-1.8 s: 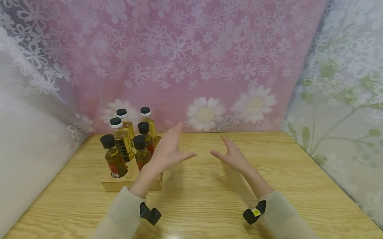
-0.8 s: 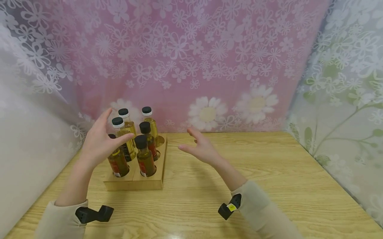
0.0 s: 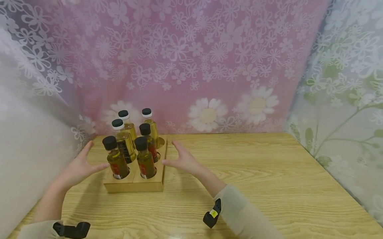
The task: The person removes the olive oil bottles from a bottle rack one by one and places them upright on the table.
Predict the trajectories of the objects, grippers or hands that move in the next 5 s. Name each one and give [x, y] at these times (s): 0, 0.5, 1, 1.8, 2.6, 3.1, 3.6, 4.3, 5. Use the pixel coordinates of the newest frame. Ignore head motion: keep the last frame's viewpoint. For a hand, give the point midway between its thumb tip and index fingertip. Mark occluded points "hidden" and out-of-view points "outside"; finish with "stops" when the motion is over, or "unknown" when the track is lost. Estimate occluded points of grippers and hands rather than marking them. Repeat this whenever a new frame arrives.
wooden bottle rack: [136, 169] [136, 169] [137, 169] [137, 169] [146, 170] [155, 170] [167, 170] [181, 171] [188, 171]
red-label olive oil bottle: [145, 160] [145, 160] [145, 160] [146, 161] [156, 161] [166, 162] [180, 162] [195, 163] [202, 164]
red-label olive oil bottle: [149, 143] [149, 143] [149, 142] [149, 143] [158, 139] [168, 139] [179, 136] [192, 137] [198, 141]
pale yellow oil bottle with white collar: [151, 127] [151, 127] [151, 128] [151, 128] [157, 127] [166, 125] [176, 127] [188, 128] [195, 130]
left hand: [105, 150] [117, 169] [124, 173] [125, 172] [131, 173] [141, 172] [152, 172] [164, 174] [170, 174]
right hand: [172, 150] [167, 165] [164, 169] [165, 170] [174, 170] [183, 171] [195, 172] unknown

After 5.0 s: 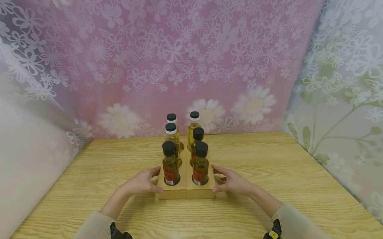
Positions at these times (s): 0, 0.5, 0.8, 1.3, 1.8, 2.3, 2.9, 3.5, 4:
red-label olive oil bottle: [201, 166] [201, 166] [201, 166] [201, 166] [201, 166] [201, 166] [201, 166] [202, 160] [208, 151]
right hand: [215, 175] [216, 174] [217, 170] [215, 164] [215, 158] [207, 152] [202, 153] [205, 144] [213, 129]

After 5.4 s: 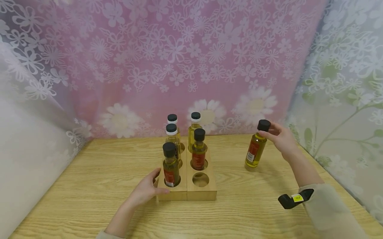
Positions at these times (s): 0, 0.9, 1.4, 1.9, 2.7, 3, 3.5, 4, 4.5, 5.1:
right hand: [264, 126] [266, 124] [265, 126] [273, 132] [245, 132] [231, 134] [211, 140] [201, 146] [201, 150] [205, 142]

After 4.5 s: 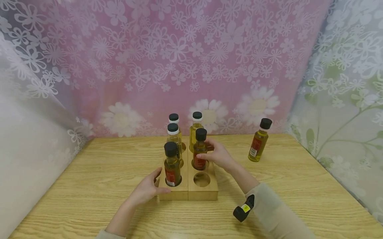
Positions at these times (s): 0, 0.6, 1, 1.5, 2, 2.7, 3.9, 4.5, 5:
red-label olive oil bottle: [200, 151] [204, 147] [210, 140] [226, 136] [245, 142] [262, 149] [271, 152] stops
right hand: [202, 149] [207, 142] [213, 134] [233, 129] [251, 134] [266, 142] [277, 145] [281, 150] [275, 154]

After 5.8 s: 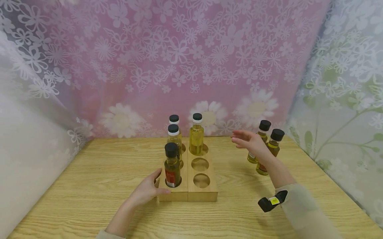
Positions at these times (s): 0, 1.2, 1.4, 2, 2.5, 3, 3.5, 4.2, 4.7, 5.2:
pale yellow oil bottle with white collar: [196, 135] [196, 135] [196, 135] [197, 136] [203, 132] [213, 131] [226, 136] [251, 153] [270, 160] [281, 164]
right hand: [236, 135] [205, 128] [202, 129] [199, 130] [205, 124] [217, 120] [230, 126] [256, 141] [276, 147] [288, 153]

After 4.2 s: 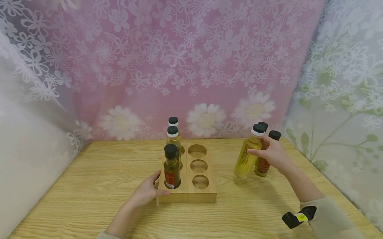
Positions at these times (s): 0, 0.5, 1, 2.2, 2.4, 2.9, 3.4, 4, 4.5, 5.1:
pale yellow oil bottle with white collar: [249, 153] [267, 160] [278, 165] [283, 167] stops
right hand: [253, 142] [273, 148] [285, 154] [291, 158] [296, 158] [306, 160] [297, 159] [261, 147] [234, 144] [208, 147]

